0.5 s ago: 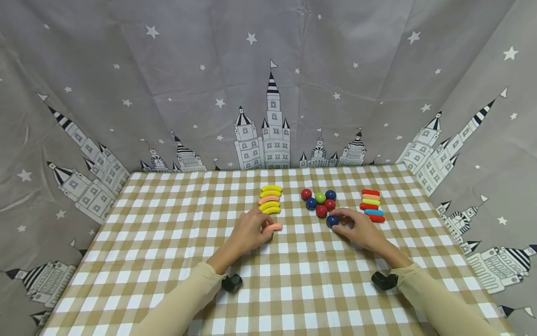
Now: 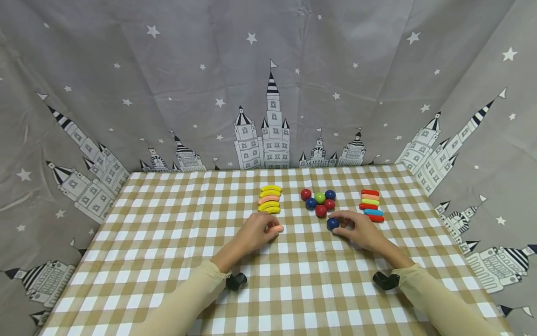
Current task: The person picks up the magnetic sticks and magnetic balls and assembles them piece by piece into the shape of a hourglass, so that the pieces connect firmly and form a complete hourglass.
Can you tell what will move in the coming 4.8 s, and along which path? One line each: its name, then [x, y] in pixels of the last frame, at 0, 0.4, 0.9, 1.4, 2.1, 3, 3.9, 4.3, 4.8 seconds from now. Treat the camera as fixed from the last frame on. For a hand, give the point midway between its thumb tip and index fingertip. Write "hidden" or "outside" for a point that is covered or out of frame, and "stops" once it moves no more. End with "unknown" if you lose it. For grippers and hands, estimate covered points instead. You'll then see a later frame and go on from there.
pink curved magnetic stick: [275, 230] [275, 229] [276, 229] [276, 230] [277, 232] [274, 234] [258, 236] stops
dark blue magnetic ball: [332, 224] [330, 225] [317, 228] [299, 230] [292, 231] [286, 232] [271, 233] stops
yellow curved magnetic stick: [271, 210] [271, 210] [271, 210] [271, 210] [271, 210] [271, 210] [271, 210] [269, 215] [278, 220]
left hand: [271, 228] [271, 228] [272, 227] [272, 229] [273, 231] [269, 234] [254, 235] stops
right hand: [321, 224] [317, 225] [304, 227] [287, 229] [281, 230] [279, 228] [264, 212] [265, 214] [275, 220]

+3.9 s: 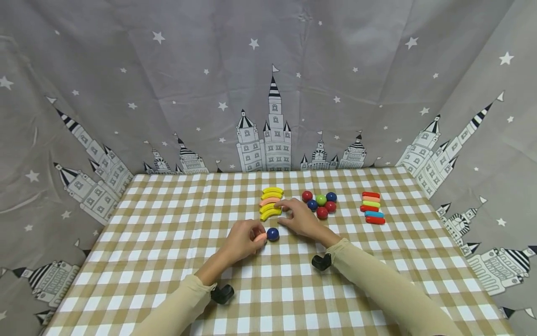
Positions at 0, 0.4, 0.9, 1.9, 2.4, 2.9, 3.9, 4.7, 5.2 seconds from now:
pink curved magnetic stick: [260, 237] [260, 237] [260, 237] [262, 237] [257, 254] [259, 255] [263, 256] stops
yellow curved magnetic stick: [270, 213] [270, 216] [280, 221] [294, 231] [297, 231] [296, 230] [300, 226] [289, 228] [288, 228]
left hand: [256, 236] [256, 236] [256, 236] [263, 232] [267, 233] stops
right hand: [266, 213] [267, 215] [276, 221] [291, 233] [288, 230] [284, 229] [289, 227] [278, 228] [278, 228]

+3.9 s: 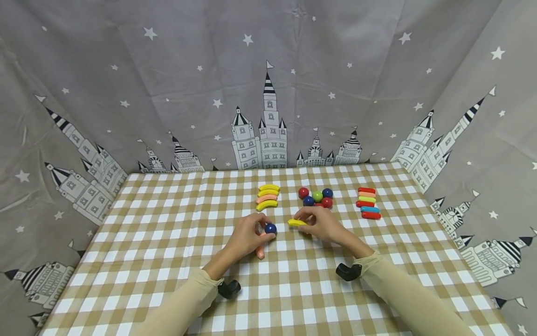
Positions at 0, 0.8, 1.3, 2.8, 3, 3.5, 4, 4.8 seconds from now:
pink curved magnetic stick: [260, 253] [261, 253] [263, 254] [276, 258] stops
dark blue magnetic ball: [270, 230] [271, 229] [271, 230] [269, 238] stops
yellow curved magnetic stick: [297, 223] [286, 225] stops
left hand: [263, 230] [264, 230] [264, 230] [265, 237] [265, 237] [267, 226] [272, 222] [278, 224]
right hand: [286, 224] [274, 225] [274, 225] [308, 210] [307, 210] [306, 213] [307, 211] [307, 217]

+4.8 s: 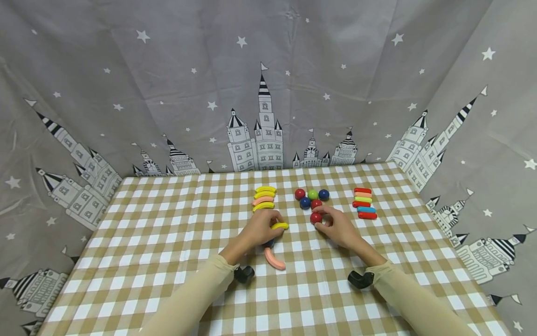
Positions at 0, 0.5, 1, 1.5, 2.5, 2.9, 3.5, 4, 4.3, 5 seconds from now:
dark blue magnetic ball: [268, 244] [266, 245] [266, 248] [265, 249] [264, 250] [264, 250] [260, 254] [255, 259] stops
yellow curved magnetic stick: [279, 226] [277, 226] [274, 225] [272, 226] [272, 228] [271, 228] [264, 230] [255, 234] [252, 239] [251, 241]
red magnetic ball: [315, 218] [316, 220] [309, 222] [295, 225] [285, 226] [285, 226] [277, 226] [266, 229] [262, 230] [259, 228]
left hand: [275, 226] [271, 226] [268, 225] [266, 226] [266, 226] [267, 226] [260, 228] [250, 233] [246, 233] [253, 228]
right hand: [303, 218] [304, 219] [298, 222] [284, 225] [274, 225] [274, 226] [276, 224] [273, 223] [271, 222] [266, 216]

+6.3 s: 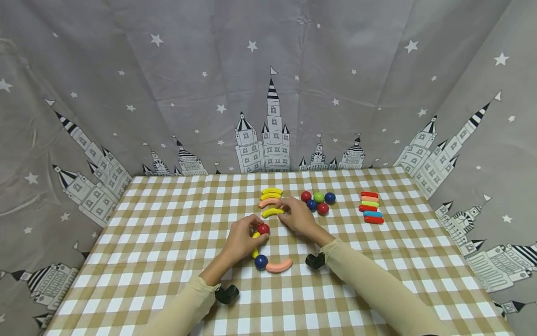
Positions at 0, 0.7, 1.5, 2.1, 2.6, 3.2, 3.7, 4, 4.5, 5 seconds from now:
pink curved magnetic stick: [279, 267] [279, 267] [279, 267] [280, 267] [283, 268] [288, 266] [288, 267] [289, 267] [300, 265] [301, 265]
dark blue magnetic ball: [261, 261] [261, 261] [261, 261] [261, 262] [264, 262] [269, 261] [269, 262] [270, 263] [282, 269] [283, 270]
yellow curved magnetic stick: [255, 244] [255, 244] [255, 243] [255, 244] [257, 246] [261, 246] [262, 248] [262, 249] [268, 258] [269, 260]
yellow curved magnetic stick: [273, 212] [277, 215] [280, 212] [284, 216] [287, 220] [286, 223] [285, 226] [284, 226] [280, 229] [281, 229]
red magnetic ball: [305, 196] [301, 195] [290, 191] stops
left hand: [257, 230] [256, 230] [257, 230] [257, 230] [260, 230] [263, 229] [264, 229] [266, 229] [263, 236] [268, 230]
right hand: [267, 211] [264, 214] [267, 213] [273, 218] [276, 222] [276, 224] [274, 226] [275, 226] [276, 226] [278, 222]

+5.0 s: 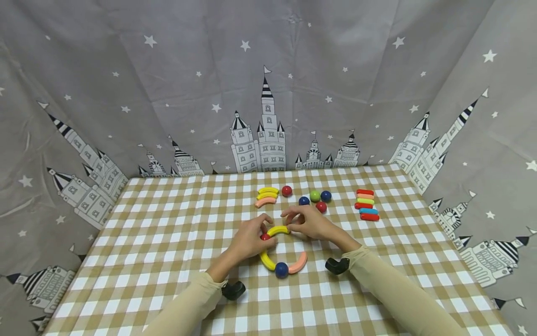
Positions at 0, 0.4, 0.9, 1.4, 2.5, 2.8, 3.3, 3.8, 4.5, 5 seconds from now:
red magnetic ball: [264, 238] [265, 241] [266, 245] [266, 249] [262, 252] stops
red magnetic ball: [286, 191] [286, 191] [286, 191] [286, 191] [285, 190] [288, 189] [293, 191] [294, 204] [290, 227] [288, 229]
right hand: [275, 222] [274, 212] [276, 195] [279, 182] [275, 191] [276, 189] [281, 193] [283, 206] [280, 228] [278, 229]

